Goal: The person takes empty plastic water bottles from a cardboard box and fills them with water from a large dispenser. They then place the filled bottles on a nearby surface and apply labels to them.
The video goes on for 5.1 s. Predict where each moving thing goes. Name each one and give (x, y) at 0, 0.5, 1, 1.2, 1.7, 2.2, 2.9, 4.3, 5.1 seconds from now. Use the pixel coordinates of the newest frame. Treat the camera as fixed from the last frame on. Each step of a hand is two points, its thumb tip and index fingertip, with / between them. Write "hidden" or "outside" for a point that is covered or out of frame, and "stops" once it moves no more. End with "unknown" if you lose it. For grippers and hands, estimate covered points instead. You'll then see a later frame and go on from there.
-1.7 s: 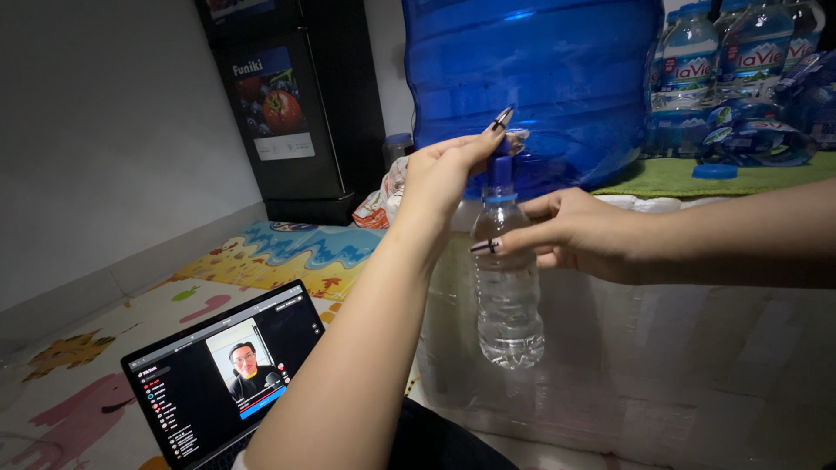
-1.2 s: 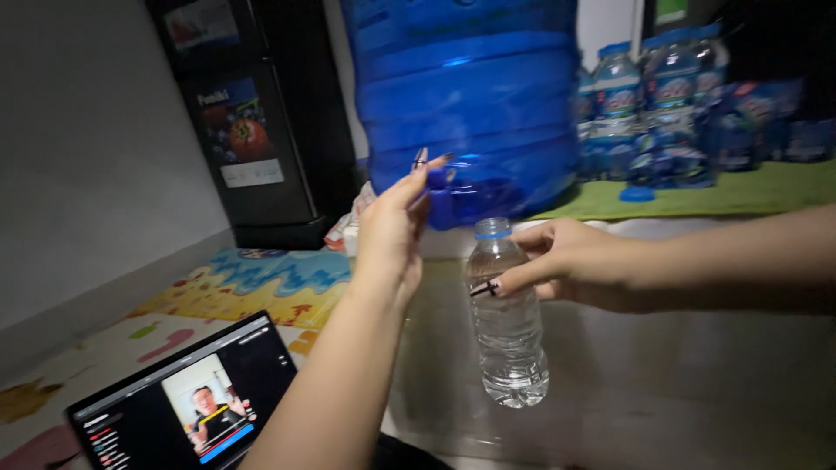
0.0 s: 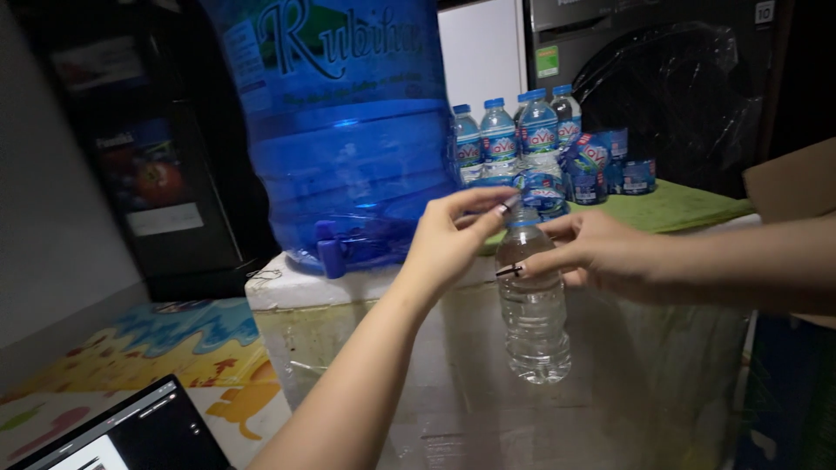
clear plastic water bottle: (533, 300) (509, 306) (509, 307) (503, 298) (500, 290) (517, 300) (566, 213) (618, 157) (543, 163)
blue bottle cap: (512, 200) (495, 213) (485, 214) (487, 199) (495, 193) (504, 185) (561, 89) (628, 54) (537, 83)
blue plastic bottle label: (543, 196) (543, 196) (543, 196) (543, 196) hidden hidden hidden (535, 202) (470, 228)
left hand: (503, 212)/(515, 186) (504, 216)/(495, 200) (500, 213)/(478, 207) (493, 206)/(500, 186) (504, 184)/(484, 202) (496, 160)/(525, 173) (593, 95)/(596, 103) (520, 214)/(531, 206) (473, 226)/(471, 219)
right hand: (508, 277)/(507, 245) (477, 288)/(480, 251) (472, 286)/(483, 245) (471, 277)/(476, 245) (468, 261)/(481, 232) (507, 246)/(493, 229) (540, 187)/(544, 166) (603, 115)/(612, 99) (526, 134)/(547, 111)

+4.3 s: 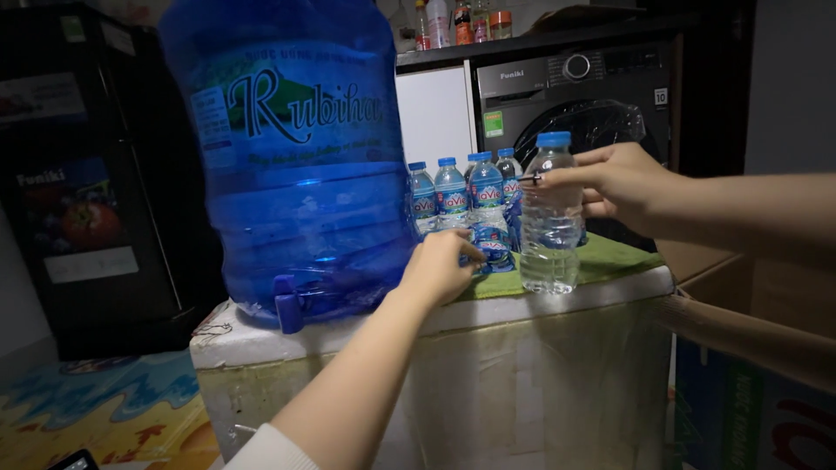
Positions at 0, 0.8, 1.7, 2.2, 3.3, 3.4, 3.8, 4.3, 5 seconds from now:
clear plastic water bottle: (551, 218) (491, 220) (484, 217) stops
blue bottle cap: (553, 138) (483, 153) stops
blue plastic bottle label: (486, 252) (424, 278) (457, 293) (468, 308) (480, 310) (478, 309) (473, 306) (482, 305) (534, 238)
left hand: (473, 265)/(482, 257) (429, 277)/(428, 270) (435, 238)/(441, 285) (443, 253)/(422, 299) (472, 302)/(474, 287) (472, 300)/(474, 284) (460, 296)/(460, 274) (455, 285)/(454, 282) (423, 259)/(432, 243)
right hand: (537, 185)/(544, 170) (475, 195)/(492, 175) (500, 231)/(451, 218) (487, 269)/(465, 260) (509, 284)/(490, 282) (511, 283)/(493, 283) (508, 274)/(493, 282) (505, 273)/(493, 288) (550, 182)/(552, 189)

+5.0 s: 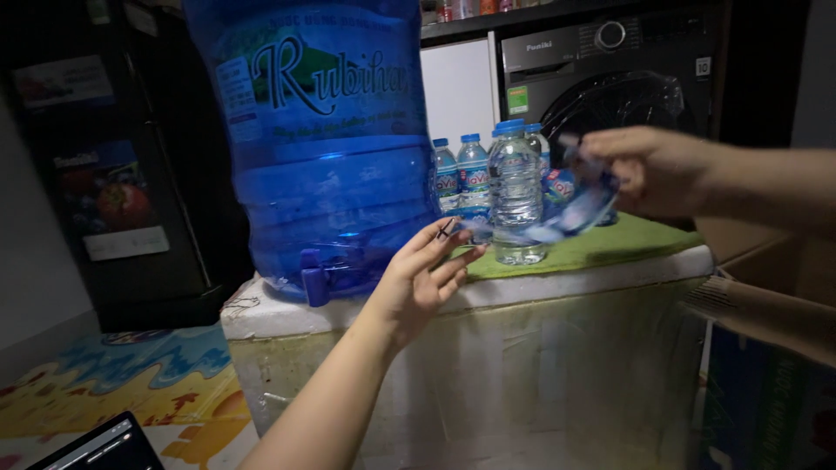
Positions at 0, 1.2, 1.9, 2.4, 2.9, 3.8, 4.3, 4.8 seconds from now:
clear plastic water bottle: (516, 195) (466, 273) (494, 265) (494, 265) (496, 265) (495, 255) (502, 254) (511, 255)
blue bottle cap: (509, 125) (433, 204) (472, 183) (470, 180) (471, 180) (470, 171) (481, 165) (494, 167)
blue plastic bottle label: (564, 215) (555, 221) (536, 238) (523, 241) (525, 241) (502, 228) (508, 231) (517, 239)
left hand: (449, 236)/(457, 221) (459, 256)/(489, 256) (511, 255)/(506, 239) (477, 227)/(497, 231) (485, 230)/(502, 230) (477, 223)/(503, 233) (488, 224)/(512, 225) (498, 223)/(522, 236)
right hand: (584, 157)/(585, 165) (563, 176)/(536, 172) (535, 204)/(521, 190) (527, 213)/(511, 198) (528, 212)/(512, 196) (526, 216)/(523, 229) (535, 228)/(508, 247) (540, 234)/(503, 238)

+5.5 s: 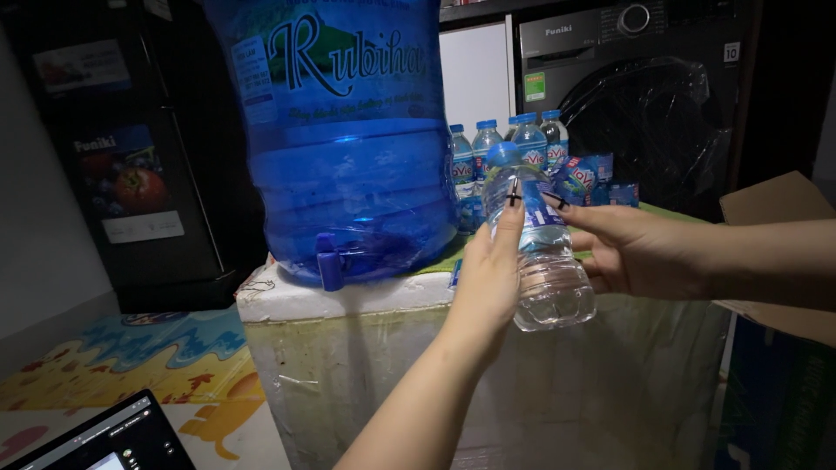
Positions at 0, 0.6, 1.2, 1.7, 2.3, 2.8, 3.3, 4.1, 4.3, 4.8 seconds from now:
clear plastic water bottle: (533, 243) (526, 235) (527, 235) (528, 234) (528, 234) (535, 242) (544, 242) (537, 274) (533, 280) (536, 289)
blue bottle cap: (503, 155) (492, 146) (497, 148) (496, 146) (492, 147) (509, 155) (520, 155) (509, 187) (498, 192) (493, 198)
blue plastic bottle label: (538, 218) (530, 210) (533, 213) (532, 208) (529, 204) (539, 216) (547, 214) (520, 255) (504, 262) (508, 270)
left hand: (515, 203)/(542, 212) (506, 200)/(530, 211) (509, 200)/(533, 212) (508, 200)/(534, 219) (503, 197)/(526, 226) (514, 206)/(533, 240) (504, 200)/(515, 192) (416, 245)/(427, 217) (440, 281)/(456, 240) (455, 279)/(468, 254)
right hand: (554, 212)/(520, 230) (549, 209)/(517, 232) (550, 207)/(517, 226) (553, 203)/(519, 216) (551, 193)/(527, 205) (558, 239)/(522, 238) (565, 234)/(539, 234) (560, 268)/(524, 271) (551, 268)/(512, 273) (556, 274)/(516, 279)

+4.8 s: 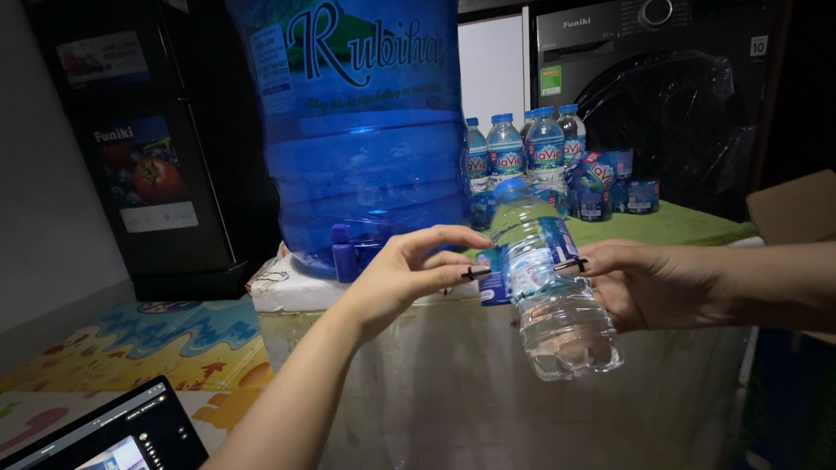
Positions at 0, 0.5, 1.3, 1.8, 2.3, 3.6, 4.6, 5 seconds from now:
clear plastic water bottle: (553, 283) (549, 288) (545, 295) (547, 293) (545, 298) (513, 295) stops
blue bottle cap: (511, 191) (507, 195) (504, 201) (507, 200) (505, 203) (478, 205) stops
blue plastic bottle label: (525, 264) (532, 262) (512, 276) (494, 281) (518, 282) (495, 267) stops
left hand: (471, 271)/(485, 247) (486, 248)/(487, 245) (463, 198)/(484, 181) (456, 319)/(453, 256) (465, 289)/(466, 286) (452, 251)/(457, 251) (468, 244)/(469, 248) (471, 246)/(470, 248)
right hand: (575, 269)/(532, 273) (572, 272)/(522, 280) (572, 278)/(527, 287) (575, 273)/(526, 286) (568, 289)/(526, 289) (538, 285)/(499, 288) stops

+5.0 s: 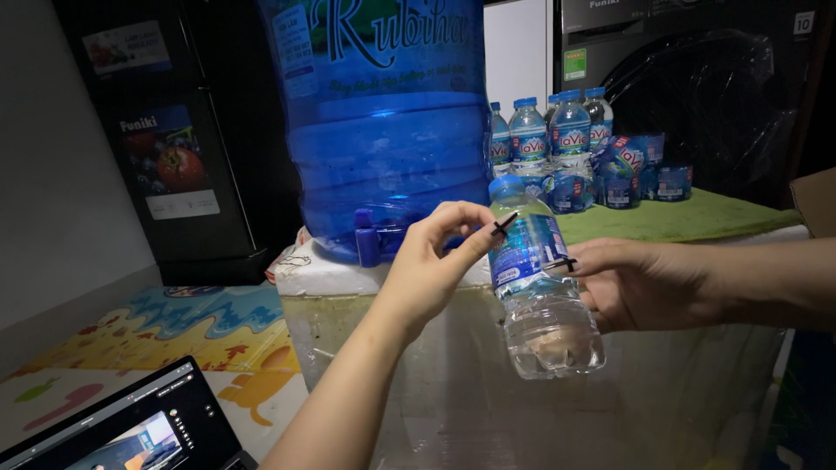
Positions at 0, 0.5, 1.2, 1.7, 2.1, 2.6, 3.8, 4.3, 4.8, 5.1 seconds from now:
clear plastic water bottle: (541, 281) (538, 282) (539, 285) (537, 287) (536, 285) (535, 282) (538, 282) (541, 274) (536, 274) (525, 273)
left hand: (498, 230)/(497, 233) (498, 231)/(494, 237) (504, 228)/(496, 238) (509, 232)/(496, 240) (510, 226)/(496, 239) (512, 221)/(501, 235) (506, 223)/(498, 235) (461, 246)/(473, 228) (559, 306)/(484, 241) (533, 294)/(474, 245)
right hand: (564, 271)/(524, 278) (558, 276)/(518, 278) (554, 278)/(520, 282) (553, 281)/(516, 282) (552, 278)/(516, 282) (549, 280)/(519, 282) (554, 271)/(525, 274) (563, 266)/(535, 267) (554, 267)/(525, 268) (555, 246)/(510, 246)

